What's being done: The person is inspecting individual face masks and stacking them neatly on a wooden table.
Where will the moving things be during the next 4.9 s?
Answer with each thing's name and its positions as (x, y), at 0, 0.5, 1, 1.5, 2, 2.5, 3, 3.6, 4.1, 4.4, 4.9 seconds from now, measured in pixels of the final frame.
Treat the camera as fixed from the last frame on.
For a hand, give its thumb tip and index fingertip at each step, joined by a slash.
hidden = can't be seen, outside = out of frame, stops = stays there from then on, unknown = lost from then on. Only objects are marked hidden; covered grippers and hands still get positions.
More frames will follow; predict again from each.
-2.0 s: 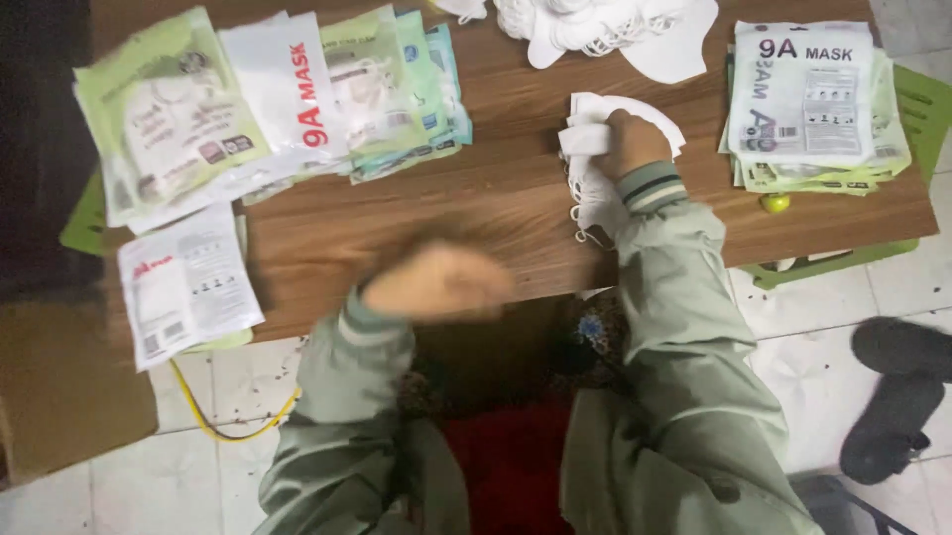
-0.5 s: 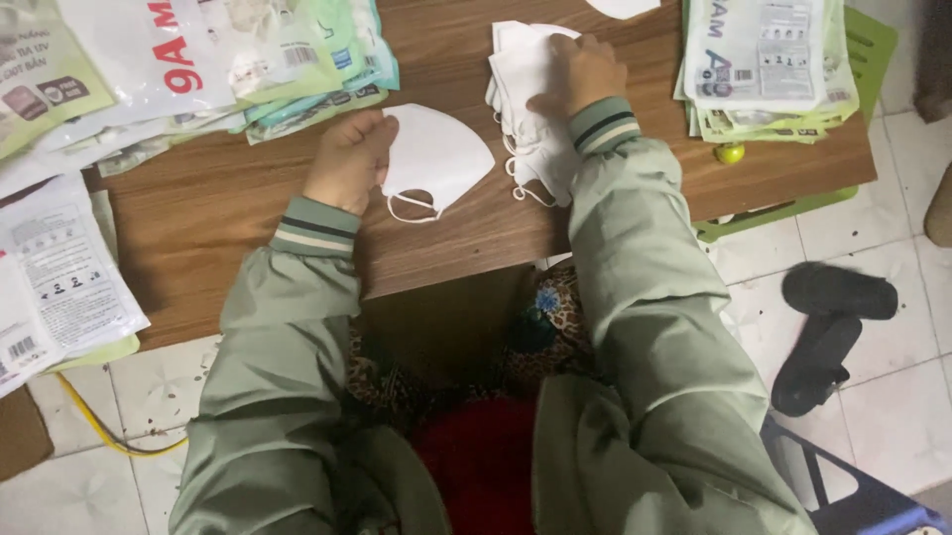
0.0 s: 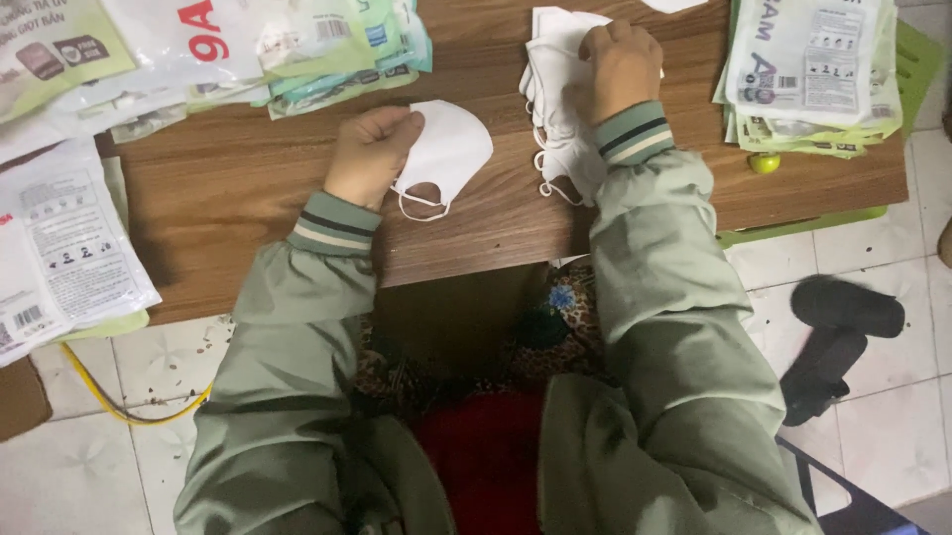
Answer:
stack of white face masks: (445, 149) (420, 155) (434, 160) (443, 142) (441, 142) (415, 145) (434, 154) (441, 141) (442, 153) stops
white face mask: (568, 62) (476, 145) (454, 145) hidden hidden hidden hidden hidden hidden hidden hidden
white face mask: hidden (582, 63) (582, 63) (582, 63) (562, 77) (463, 140) (444, 148) hidden hidden hidden hidden
left hand: (420, 116)/(426, 115) (419, 116)/(429, 113) (422, 118)/(430, 110) (410, 109)/(425, 104) (407, 110)/(419, 104) (407, 109)/(418, 102) (412, 113)/(418, 101) (400, 108)/(411, 110) (399, 117)/(409, 124) (393, 114)/(405, 118) (404, 113)/(416, 117)
right hand: (574, 81)/(587, 53) (485, 109)/(488, 103) (464, 117)/(471, 113) (563, 62)/(572, 25) (577, 54)/(577, 41) (485, 101)/(489, 99) (460, 114)/(469, 114) (554, 360)/(575, 315) unknown

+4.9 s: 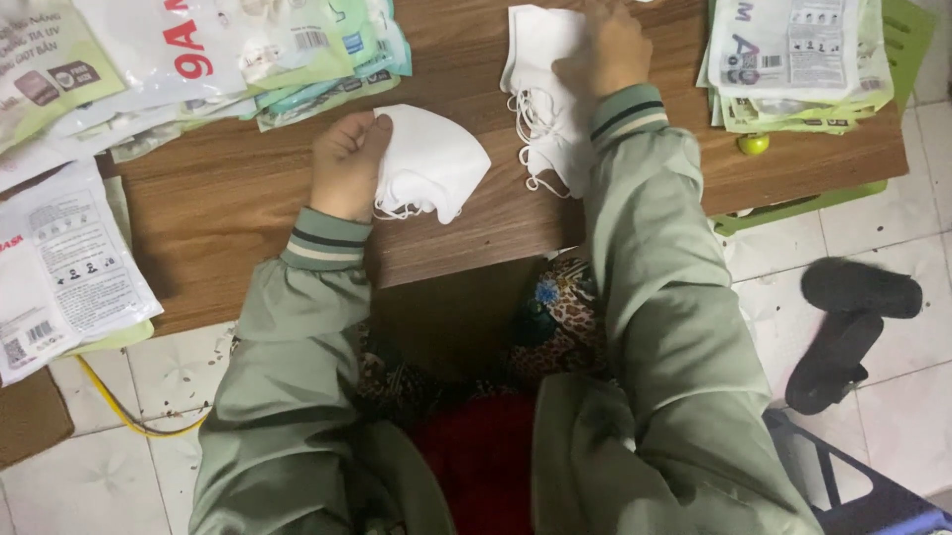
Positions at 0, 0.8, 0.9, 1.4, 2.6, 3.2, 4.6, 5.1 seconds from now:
stack of white face masks: (431, 159) (431, 159) (430, 158) (424, 152) (429, 156) (413, 157) (441, 166) (410, 170)
white face mask: (550, 53) (538, 56) (535, 57) (519, 88) (535, 105) (448, 154) hidden hidden
white face mask: hidden hidden hidden hidden (574, 42) (574, 42) (534, 77) (465, 158)
left hand: (387, 120)/(399, 123) (387, 118)/(398, 125) (387, 117)/(398, 124) (384, 115)/(394, 127) (389, 118)/(400, 126) (387, 131)/(389, 101) (405, 130)/(411, 133) (403, 127)/(411, 124)
right hand: (565, 65)/(582, 12) (572, 61)/(579, 18) (573, 50)/(580, 27) (550, 51)/(554, 51) (551, 87)/(554, 61) (469, 113)/(471, 109) (541, 55)/(547, 50) (455, 125)/(459, 123)

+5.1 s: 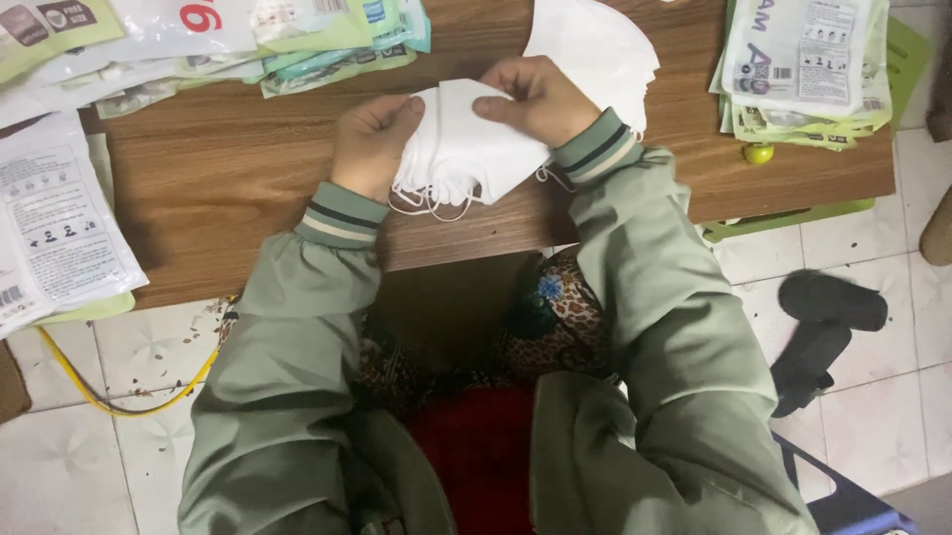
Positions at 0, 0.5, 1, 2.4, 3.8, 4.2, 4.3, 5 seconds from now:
stack of white face masks: (422, 149) (442, 160) (454, 147) (440, 158) (460, 148) (460, 148) (461, 148) (460, 169)
white face mask: (485, 140) (465, 151) hidden hidden hidden hidden hidden hidden
white face mask: (592, 40) (592, 40) (563, 39) (449, 124) hidden hidden hidden hidden
white face mask: hidden hidden hidden (602, 52) (602, 52) (608, 54) (600, 53) (481, 103)
left hand: (420, 103)/(427, 100) (426, 108)/(431, 104) (420, 105)/(424, 105) (399, 89)/(398, 76) (426, 115)/(442, 102) (425, 116)/(441, 101) (427, 116)/(442, 102) (423, 87)/(429, 111)
right hand: (474, 105)/(478, 103) (452, 118)/(456, 116) (568, 55)/(599, 6) (468, 88)/(476, 92) (605, 58)/(632, 22) (551, 112)/(578, 34) (596, 90)/(582, 47) (511, 71)/(506, 60)

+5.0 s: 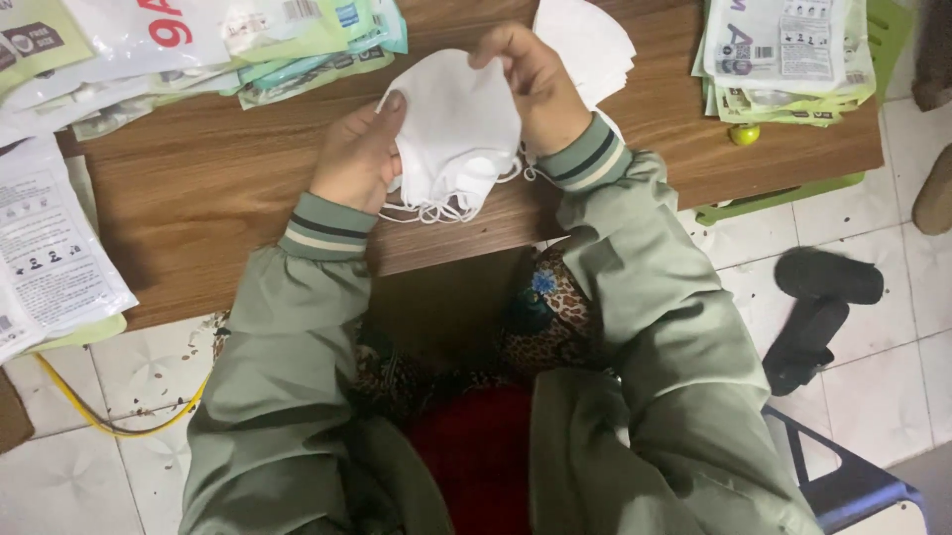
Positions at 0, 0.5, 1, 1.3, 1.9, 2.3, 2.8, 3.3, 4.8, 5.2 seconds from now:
stack of white face masks: (443, 175) (424, 147) (433, 136) (433, 136) (436, 139) (425, 136) (427, 136) (430, 139) (430, 148) (404, 143)
white face mask: (455, 113) (430, 126) hidden hidden hidden hidden hidden hidden hidden hidden
white face mask: hidden hidden (594, 144) (594, 144) (594, 144) (594, 144) (594, 144) (576, 149) (441, 148) hidden
white face mask: hidden hidden hidden hidden hidden hidden hidden hidden (527, 54) (467, 100)
left hand: (400, 96)/(408, 119) (377, 91)/(399, 93) (378, 89)/(399, 88) (381, 91)/(401, 88) (383, 89)/(403, 99) (375, 88)/(394, 86) (376, 85)/(394, 97) (379, 89)/(397, 102) (387, 103)/(397, 113) (372, 92)/(394, 103)
right hand: (486, 76)/(480, 63) (489, 147)/(460, 141) (700, 18)/(698, 30) (648, 44)/(652, 52) (616, 54)/(628, 47) (557, 54)/outside outside (548, 98)/(555, 95) (570, 34)/(568, 31) (499, 76)/(500, 71)

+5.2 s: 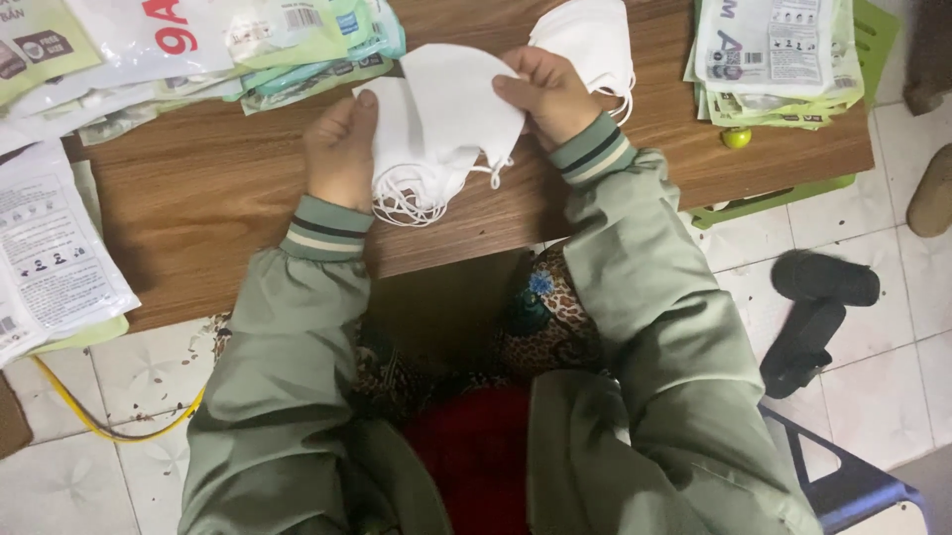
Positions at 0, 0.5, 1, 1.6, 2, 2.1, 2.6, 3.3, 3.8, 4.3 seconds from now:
stack of white face masks: (402, 146) (426, 145) (429, 151) (427, 157) (437, 168) (448, 181) (436, 144) (435, 153) (429, 151) (427, 151)
white face mask: (463, 104) (430, 130) (457, 137) hidden hidden hidden hidden hidden hidden hidden
white face mask: (586, 39) (586, 39) (586, 39) (586, 39) (586, 39) (586, 39) (586, 39) (553, 66) stops
left hand: (369, 96)/(392, 107) (379, 99)/(397, 111) (329, 231)/(271, 298) (404, 199)/(383, 184) (422, 189)/(369, 137) (440, 161)/(390, 115) (403, 122)/(411, 103) (396, 139)/(415, 113) (391, 136)/(408, 112) (392, 135)/(405, 110)
right hand: (494, 81)/(495, 76) (456, 108)/(459, 102) (452, 116)/(453, 107) (454, 123)/(450, 112) (444, 141)/(440, 131) (440, 147)/(438, 138) (570, 56)/(565, 37) (561, 87)/(571, 14) (566, 82)/(576, 34) (569, 79)/(576, 48)

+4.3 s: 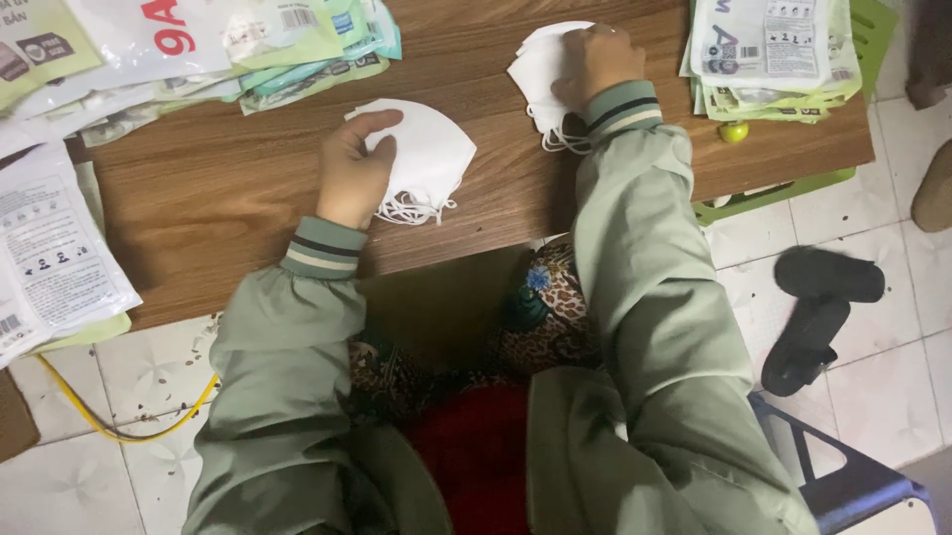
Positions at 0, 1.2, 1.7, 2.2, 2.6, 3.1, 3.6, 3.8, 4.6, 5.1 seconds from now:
stack of white face masks: (422, 155) (421, 159) (424, 156) (425, 157) (425, 153) (424, 152) (415, 149) (404, 164) (430, 169) (429, 153)
white face mask: (544, 67) (433, 145) hidden hidden hidden hidden hidden hidden hidden hidden
white face mask: hidden (560, 67) (560, 67) (560, 67) (554, 65) (554, 82) (492, 123) (455, 141) (450, 149) hidden
white face mask: hidden hidden hidden hidden hidden hidden hidden (557, 67) (557, 67) (527, 89)
left hand: (387, 139)/(400, 115) (391, 117)/(402, 115) (393, 123)/(405, 127) (389, 124)/(402, 130) (382, 121)/(388, 119) (383, 117)/(397, 123) (387, 114)/(398, 119) (394, 120)/(397, 152) (409, 130)/(424, 139) (386, 119)/(400, 137)
right hand: (564, 81)/(570, 50) (439, 118)/(447, 114) (546, 92)/(563, 29) (545, 95)/(570, 36) (546, 91)/(569, 40) (559, 84)/(571, 47) (497, 94)/(500, 84) (459, 117)/(462, 112) (440, 127)/(445, 122) (527, 74)/(522, 51)

